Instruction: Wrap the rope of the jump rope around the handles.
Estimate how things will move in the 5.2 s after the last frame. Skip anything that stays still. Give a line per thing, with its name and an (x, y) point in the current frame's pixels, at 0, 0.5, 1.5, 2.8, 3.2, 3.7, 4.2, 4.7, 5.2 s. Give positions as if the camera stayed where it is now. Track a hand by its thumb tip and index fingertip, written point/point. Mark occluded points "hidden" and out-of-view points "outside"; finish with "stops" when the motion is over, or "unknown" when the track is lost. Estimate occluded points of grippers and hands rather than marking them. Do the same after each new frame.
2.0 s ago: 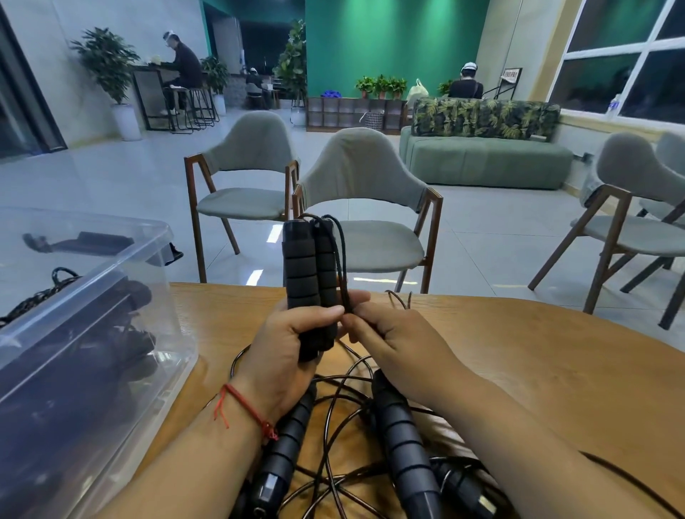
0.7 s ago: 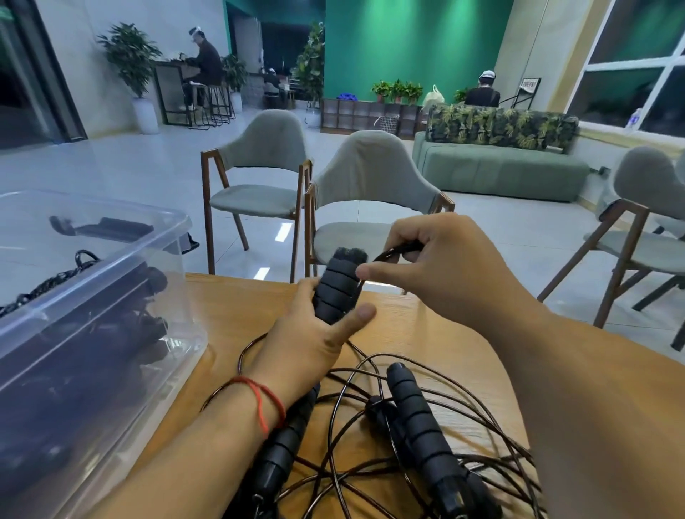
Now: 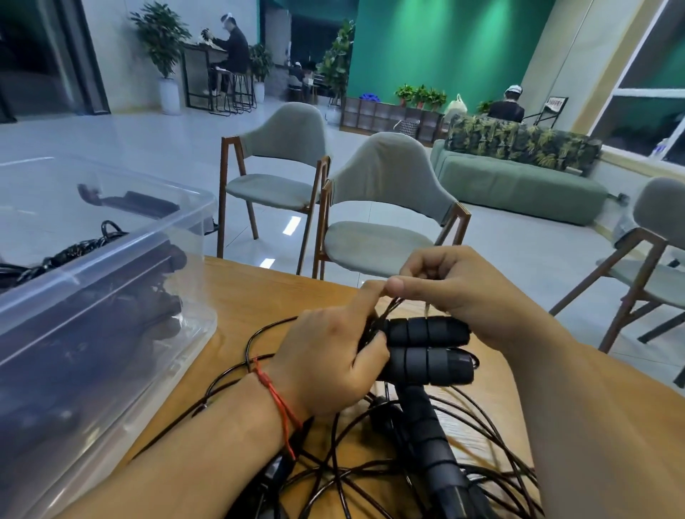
black jump rope with foam handles: (401, 351) (340, 279) (325, 281) (389, 345) (406, 368) (399, 348) (330, 266) (287, 265) (319, 262)
left hand: (382, 331)/(400, 286) (319, 275)/(346, 284) (307, 287)/(334, 298) (418, 372)/(398, 337) (395, 398)/(410, 307) (396, 374)/(399, 292) (348, 269)/(357, 285) (304, 257)/(303, 266) (340, 263)/(327, 273)
right hand: (393, 285)/(404, 291) (359, 306)/(345, 316) (358, 333)/(376, 364) (386, 294)/(392, 314) (398, 325)/(412, 335) (374, 312)/(379, 327) (382, 306)/(367, 291) (385, 303)/(396, 316) (389, 278)/(384, 290)

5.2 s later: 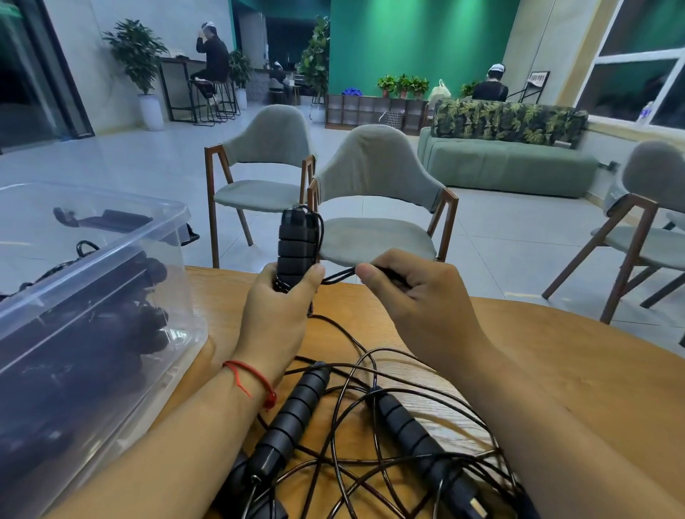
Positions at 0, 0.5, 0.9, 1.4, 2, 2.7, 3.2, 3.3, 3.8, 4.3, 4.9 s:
black jump rope with foam handles: (296, 260) (328, 274) (321, 279) (366, 314) (383, 344) (310, 260) (289, 265) (304, 267) (326, 274) (356, 306) (387, 337)
left hand: (319, 259)/(308, 270) (370, 298)/(317, 263) (331, 300)/(313, 277) (384, 336)/(369, 293) (386, 375)/(387, 283) (322, 261)/(325, 268) (297, 247)/(299, 271) (296, 246)/(310, 274) (307, 264)/(320, 274) (379, 316)/(359, 275) (400, 350)/(391, 281)
right hand: (366, 269)/(364, 281) (363, 272)/(359, 290) (339, 305)/(342, 302) (372, 267)/(378, 275) (380, 302)/(388, 317) (374, 281)/(369, 305) (357, 296)/(356, 306) (355, 295)/(355, 305) (340, 311)/(337, 311) (360, 274)/(370, 289) (388, 288)/(403, 296)

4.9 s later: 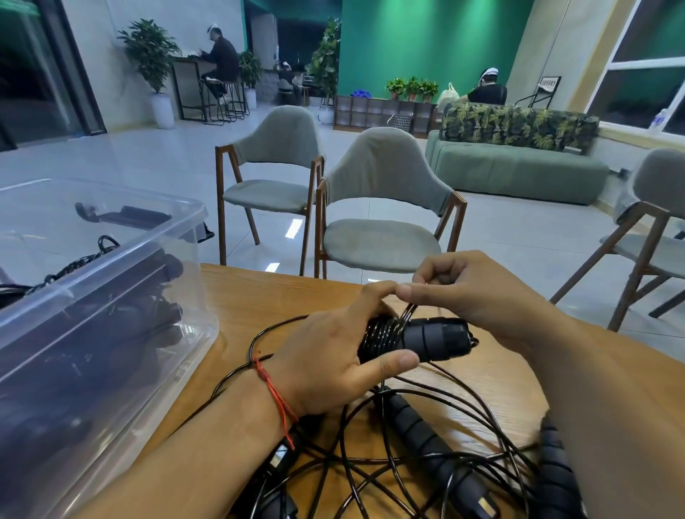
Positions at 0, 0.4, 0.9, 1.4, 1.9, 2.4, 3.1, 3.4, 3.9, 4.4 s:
black jump rope with foam handles: (398, 338) (397, 341) (393, 306) (339, 273) (323, 267) (342, 276) (382, 324) (399, 342) (403, 336) (338, 267)
left hand: (411, 351)/(403, 283) (411, 358)/(397, 290) (374, 304)/(384, 298) (306, 254)/(350, 278) (306, 256)/(316, 269) (362, 292)/(338, 262) (403, 327)/(391, 308) (410, 355)/(403, 305) (399, 340)/(410, 289) (308, 253)/(339, 270)
right hand: (400, 290)/(413, 298) (396, 306)/(410, 319) (397, 314)/(393, 312) (380, 290)/(371, 307) (354, 302)/(356, 315) (366, 282)/(366, 293) (378, 273)/(407, 282) (396, 292)/(431, 309) (384, 291)/(402, 317) (379, 280)/(368, 295)

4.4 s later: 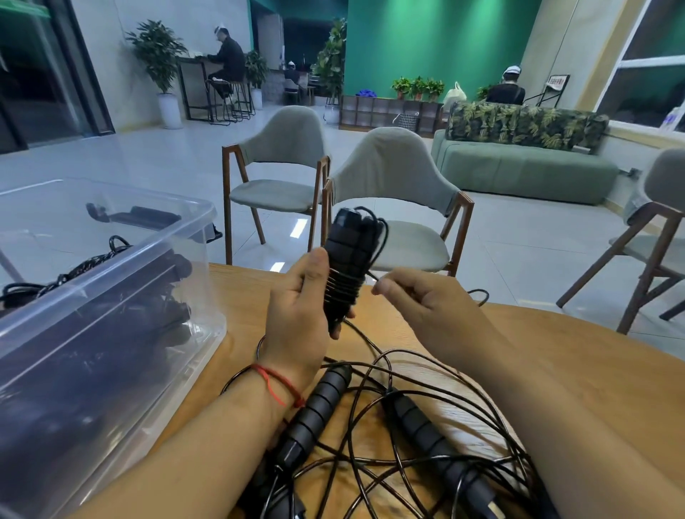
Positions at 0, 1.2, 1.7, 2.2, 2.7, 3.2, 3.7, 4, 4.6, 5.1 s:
black jump rope with foam handles: (347, 268) (342, 261) (355, 280) (396, 323) (397, 332) (372, 286) (347, 274) (341, 264) (369, 293) (401, 337)
left hand: (317, 254)/(347, 271) (337, 264)/(339, 247) (365, 291)/(355, 263) (404, 321)/(401, 295) (395, 329)/(391, 289) (342, 259)/(371, 287) (322, 250)/(349, 274) (344, 263)/(337, 242) (387, 301)/(366, 261) (422, 342)/(410, 310)
right hand: (388, 281)/(376, 296) (367, 287)/(365, 322) (361, 292)/(366, 308) (400, 282)/(412, 294) (404, 292)/(414, 316) (404, 281)/(392, 296) (374, 295)/(366, 282) (363, 316)/(359, 293) (387, 291)/(382, 311) (400, 267)/(414, 292)

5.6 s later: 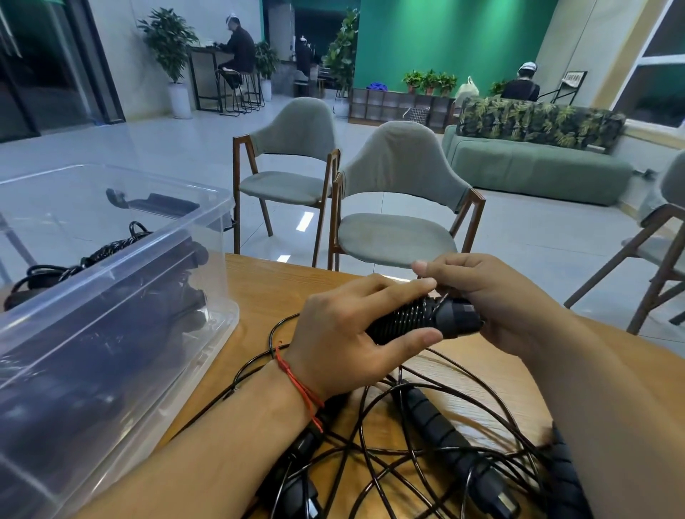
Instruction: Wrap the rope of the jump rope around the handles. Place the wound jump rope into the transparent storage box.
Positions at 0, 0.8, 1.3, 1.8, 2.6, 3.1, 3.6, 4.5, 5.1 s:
black jump rope with foam handles: (415, 319) (407, 295) (370, 255) (342, 145) outside (11, 318) (9, 335) (37, 293) (43, 273)
left hand: (431, 330)/(422, 273) (398, 280)/(398, 278) (337, 217)/(372, 256) (275, 92)/(336, 140) outside outside outside outside/(38, 317) outside/(21, 283)
right hand: (418, 264)/(422, 289) (422, 263)/(403, 260) (372, 268)/(374, 245) (328, 162)/(345, 132) outside outside/(5, 281) (20, 324)/(61, 296) (44, 311)/(99, 288) (68, 236)/(128, 234)

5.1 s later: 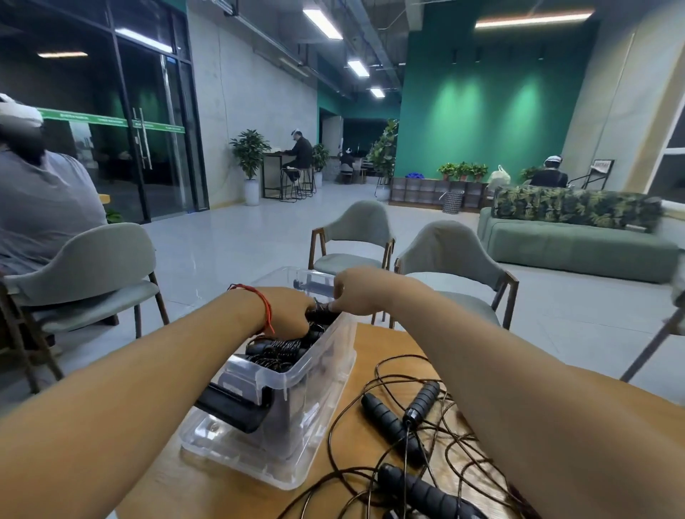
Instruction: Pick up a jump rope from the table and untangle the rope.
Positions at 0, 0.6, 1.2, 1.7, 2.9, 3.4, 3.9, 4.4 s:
black jump rope with foam handles: hidden (632, 488) (632, 488) (638, 494) (623, 382) outside (538, 422) (530, 307)
left hand: (297, 326)/(307, 323) (425, 380)/(450, 358) (438, 505)/(475, 502) (483, 436)/(493, 385) (516, 422)/(510, 436) (552, 192)/(559, 195) (551, 401)/(542, 391) (494, 282)/(498, 301)
right hand: (331, 304)/(342, 304) (499, 376)/(505, 362) outside/(556, 513) (564, 396)/(563, 403) (650, 254)/(647, 267) (535, 339)/(533, 368) (633, 215)/(603, 242) (554, 331)/(559, 301)

